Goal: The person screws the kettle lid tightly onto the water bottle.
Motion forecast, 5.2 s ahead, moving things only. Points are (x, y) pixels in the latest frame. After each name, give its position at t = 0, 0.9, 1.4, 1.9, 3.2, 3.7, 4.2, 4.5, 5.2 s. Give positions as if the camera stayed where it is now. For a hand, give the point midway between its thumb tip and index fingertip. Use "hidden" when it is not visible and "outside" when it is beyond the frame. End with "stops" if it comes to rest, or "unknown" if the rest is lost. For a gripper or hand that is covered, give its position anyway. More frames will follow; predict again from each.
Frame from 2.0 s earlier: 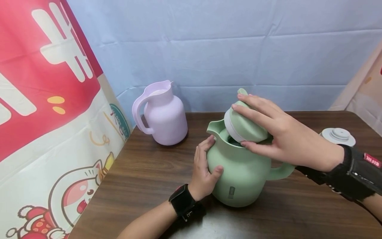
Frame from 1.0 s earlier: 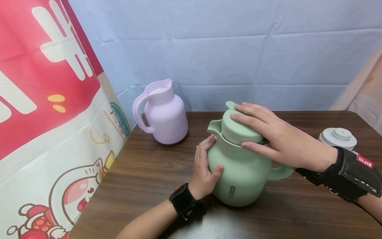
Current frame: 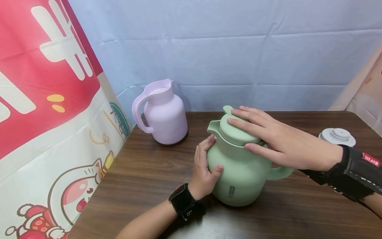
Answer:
right hand: (243, 134) (250, 128) (250, 130) (250, 131) (276, 129) (275, 136) (269, 143) (261, 147) (244, 144)

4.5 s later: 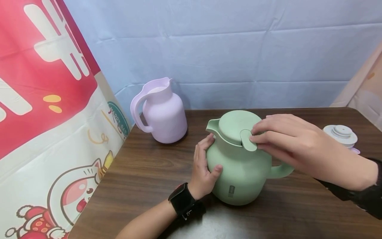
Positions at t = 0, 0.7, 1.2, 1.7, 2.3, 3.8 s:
right hand: (261, 147) (244, 144) (236, 142) (239, 139) (243, 132) unknown

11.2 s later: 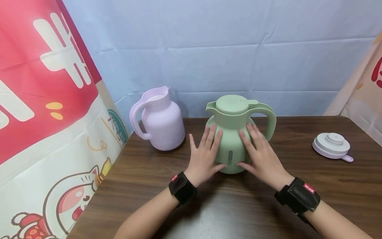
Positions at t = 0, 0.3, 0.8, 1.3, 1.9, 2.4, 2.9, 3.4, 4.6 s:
green kettle lid: (233, 104) (231, 97) (230, 88) (228, 83) (227, 81) stops
green kettle: (232, 137) (230, 129) (229, 119) (227, 114) (227, 110) stops
right hand: (244, 148) (243, 139) (241, 127) (239, 120) (239, 115) (238, 114) unknown

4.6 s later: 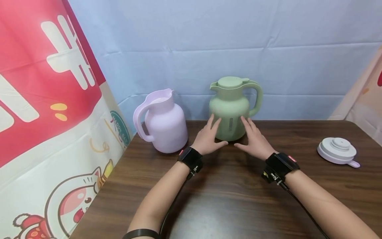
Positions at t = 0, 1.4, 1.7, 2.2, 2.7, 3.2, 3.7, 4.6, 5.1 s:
purple kettle: (165, 123) (165, 123) (165, 123) (165, 123) (167, 124) (176, 129) (192, 136) (213, 147) (223, 151)
left hand: (228, 129) (160, 117) (145, 119) (153, 123) (154, 125) (166, 132) (181, 140) (202, 154) (208, 159)
right hand: (243, 130) (229, 153) (231, 155) (231, 157) (232, 157) (232, 157) (228, 159) (227, 163) (228, 162)

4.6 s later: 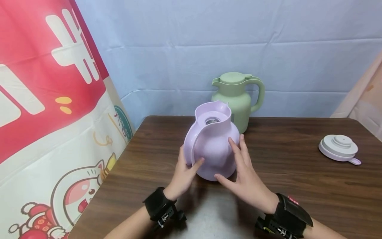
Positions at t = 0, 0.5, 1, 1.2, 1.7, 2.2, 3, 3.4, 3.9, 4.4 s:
purple kettle: (214, 142) (223, 146) (229, 147) (231, 148) (231, 148) (231, 149) (229, 151) (231, 152) (233, 155) (233, 157)
left hand: (203, 149) (208, 154) (222, 163) (223, 169) (226, 175) (218, 157) (218, 122) (221, 123) (219, 129) (221, 136)
right hand: (227, 157) (228, 157) (227, 154) (227, 155) (230, 152) (241, 155) (250, 158) (260, 157) (265, 157) (264, 157)

